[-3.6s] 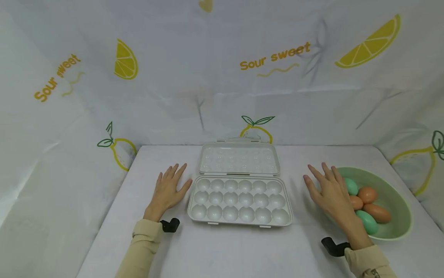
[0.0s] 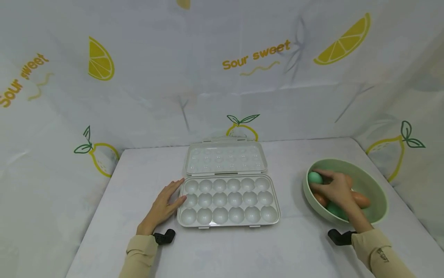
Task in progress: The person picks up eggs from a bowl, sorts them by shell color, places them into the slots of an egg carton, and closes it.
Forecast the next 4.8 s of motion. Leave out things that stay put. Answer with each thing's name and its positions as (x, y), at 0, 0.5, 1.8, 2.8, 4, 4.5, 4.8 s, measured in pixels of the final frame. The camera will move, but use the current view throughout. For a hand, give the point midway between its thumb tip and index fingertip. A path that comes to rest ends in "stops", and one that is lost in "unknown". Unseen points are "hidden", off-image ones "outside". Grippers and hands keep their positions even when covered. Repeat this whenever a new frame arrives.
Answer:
green egg: (315, 178) (314, 168) (197, 177) (192, 187) stops
right hand: (318, 179) (317, 167) (198, 177) (191, 189) (227, 174) (275, 165) (307, 167)

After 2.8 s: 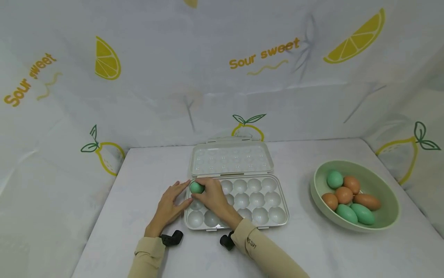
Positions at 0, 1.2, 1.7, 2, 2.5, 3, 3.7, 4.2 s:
green egg: (335, 179) (335, 179) (335, 179) (335, 179) (335, 179) (335, 179) (326, 182) (327, 180)
right hand: (196, 189) (233, 174) (282, 167) (315, 169) (339, 175) (343, 177) (326, 182) (328, 178)

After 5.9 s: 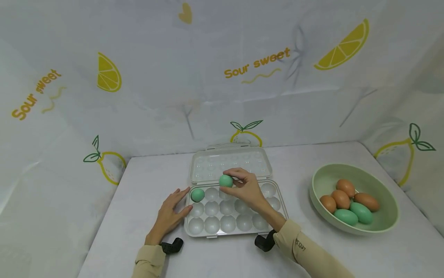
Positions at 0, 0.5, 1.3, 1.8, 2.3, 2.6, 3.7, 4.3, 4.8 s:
green egg: (226, 181) (212, 191) stops
right hand: (227, 182) (214, 191) (212, 194) (213, 194) (253, 192) (301, 187) (358, 201) (354, 209) (351, 215)

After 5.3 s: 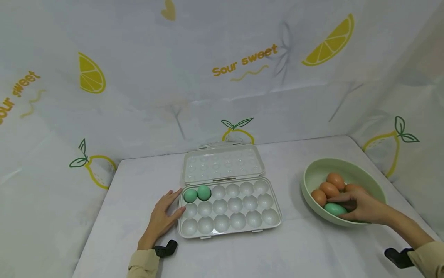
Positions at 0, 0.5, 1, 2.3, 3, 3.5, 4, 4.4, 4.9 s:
green egg: (336, 209) (335, 210) (334, 205) (302, 174) (259, 174) (233, 181) (222, 188) (219, 191) (218, 192)
right hand: (337, 211) (337, 212) (337, 205) (308, 173) (264, 174) (235, 182) (224, 189) (221, 191) (220, 192)

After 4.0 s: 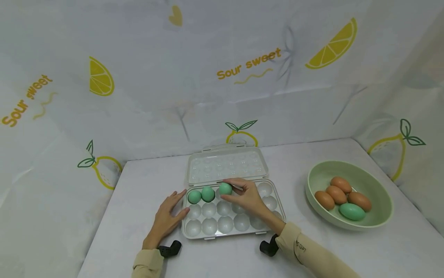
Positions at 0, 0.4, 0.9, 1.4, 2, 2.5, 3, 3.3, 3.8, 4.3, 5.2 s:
right hand: (227, 190) (225, 193) (224, 194) (224, 194) (224, 193) (235, 188) (257, 185) (268, 183) (293, 178) (331, 182) (357, 203)

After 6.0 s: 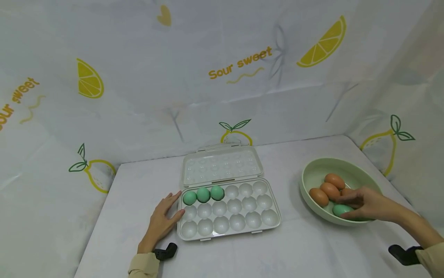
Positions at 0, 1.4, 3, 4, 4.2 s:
green egg: (343, 211) (321, 183) (243, 179) (231, 191) (231, 191)
right hand: (346, 210) (325, 183) (247, 180) (235, 191) (235, 192)

